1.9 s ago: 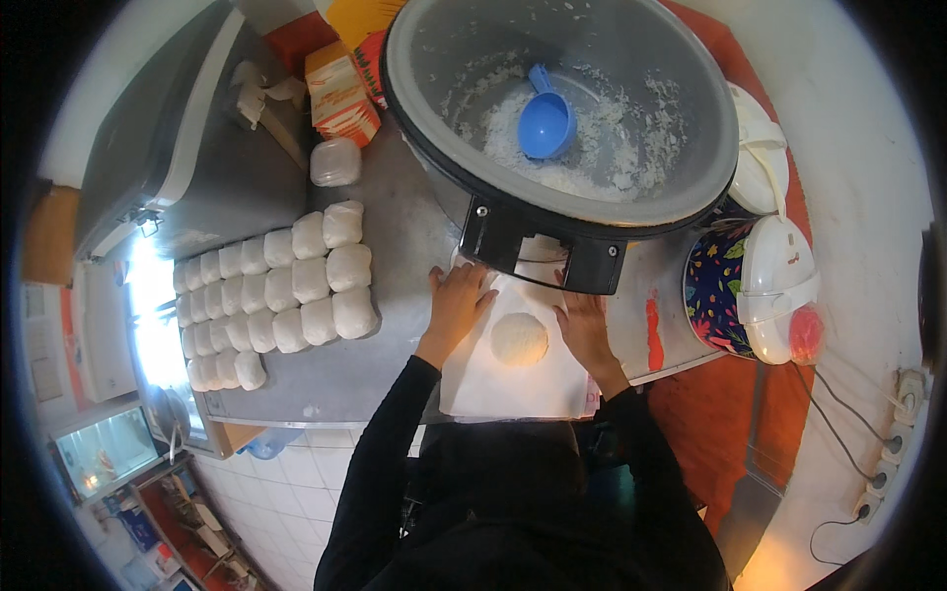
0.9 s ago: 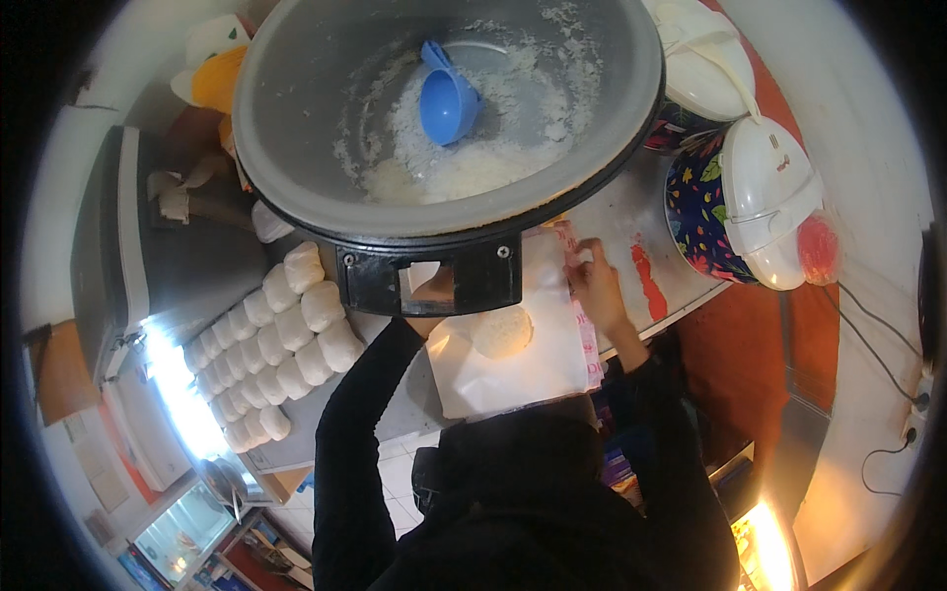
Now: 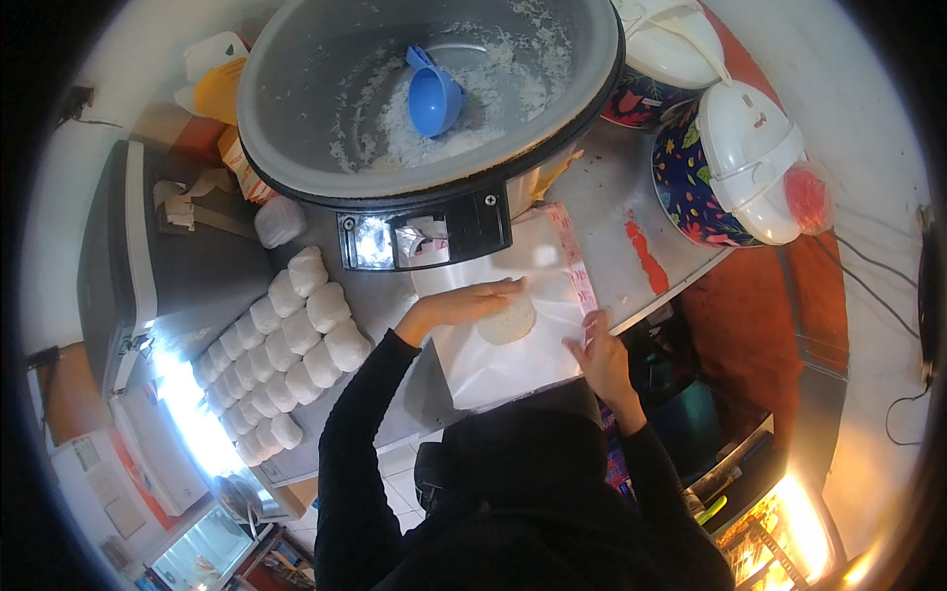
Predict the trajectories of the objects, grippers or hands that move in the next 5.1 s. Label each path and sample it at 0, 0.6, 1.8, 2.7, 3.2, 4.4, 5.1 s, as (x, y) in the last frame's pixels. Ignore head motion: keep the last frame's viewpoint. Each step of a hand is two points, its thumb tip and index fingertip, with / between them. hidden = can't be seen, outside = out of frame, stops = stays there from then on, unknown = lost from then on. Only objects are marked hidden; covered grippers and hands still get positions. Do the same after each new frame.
rice portion with white paper wrapper: (506, 319) (522, 319) (508, 313) (505, 311) (509, 318) (522, 320) (431, 394)
left hand: (512, 299)/(524, 285) (543, 327)/(541, 289) (468, 323)/(463, 310) (472, 319)/(465, 302) (473, 353)/(477, 336) (515, 319)/(499, 302) (424, 411)/(398, 387)
right hand: (578, 334)/(591, 320) (551, 372)/(544, 351) (552, 295)/(563, 283) (547, 299)/(542, 282) (559, 325)/(540, 309) (549, 327)/(542, 314) (425, 351)/(425, 364)

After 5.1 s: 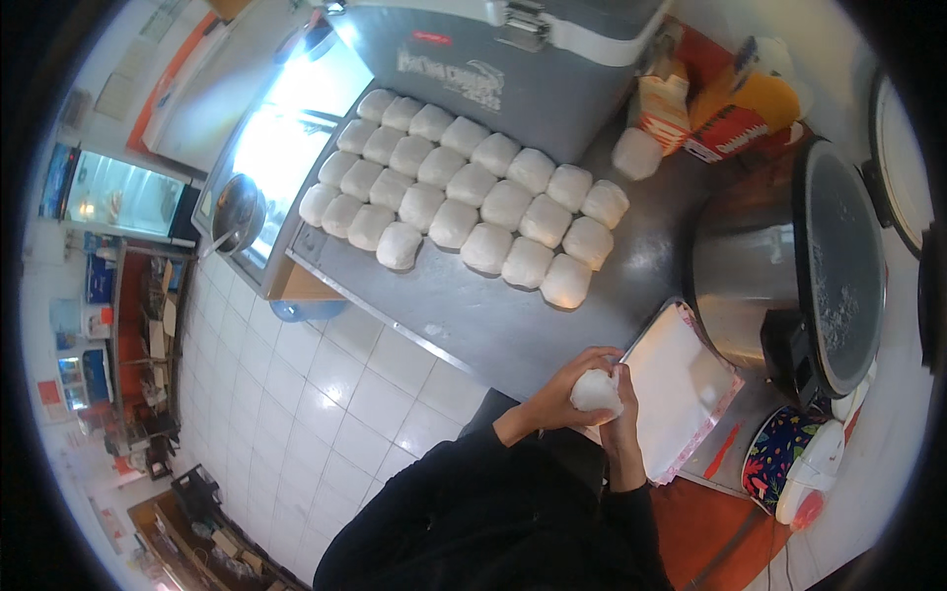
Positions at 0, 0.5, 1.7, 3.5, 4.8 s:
blue plastic rice scoop: hidden hidden (761, 270) (740, 313) (734, 285)
rice portion with white paper wrapper: (595, 393) (458, 290) (436, 265) stops
round mound of white rice: hidden hidden hidden (782, 306) (795, 290)
left hand: (616, 410)/(615, 373) (489, 296)/(457, 280) (642, 312)/(637, 277) (733, 431)/(736, 414) (746, 395)/(752, 394)
right hand: (627, 365)/(605, 367) (577, 330)/(587, 325) (794, 247)/(783, 240) (791, 313)/(779, 292) (799, 322)/(791, 284)

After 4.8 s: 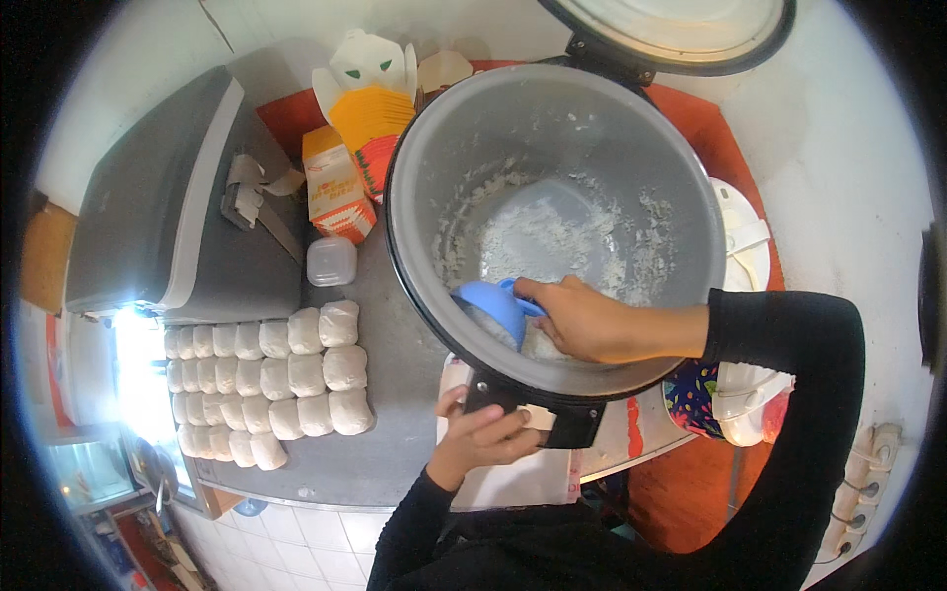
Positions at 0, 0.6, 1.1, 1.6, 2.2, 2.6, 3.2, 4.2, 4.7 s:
blue plastic rice scoop: (493, 310) (526, 235) (561, 444) (504, 425) (695, 339) (573, 255) stops
white wrapping paper sheet: (511, 470) (511, 470) (511, 470) (511, 470) (511, 470) (511, 470) hidden (522, 468) (503, 449)
round mound of white rice: (488, 328) (522, 253) (554, 453) (527, 445) (499, 437) stops
left hand: (541, 436)/(534, 443) (537, 425)/(524, 410) (479, 474)/(477, 420) (476, 475)/(472, 412) (461, 412)/(465, 382) (463, 409)/(464, 385) (465, 414)/(465, 397) (464, 428)/(467, 415) (502, 433)/(520, 411)
right hand: (553, 328)/(518, 293) (594, 336)/(578, 282) (571, 495)/(568, 469) (538, 448)/(505, 440) (660, 442)/(679, 408) (605, 429)/(596, 426) (536, 426)/(543, 410) (551, 448)/(564, 439) (552, 488)/(551, 476)

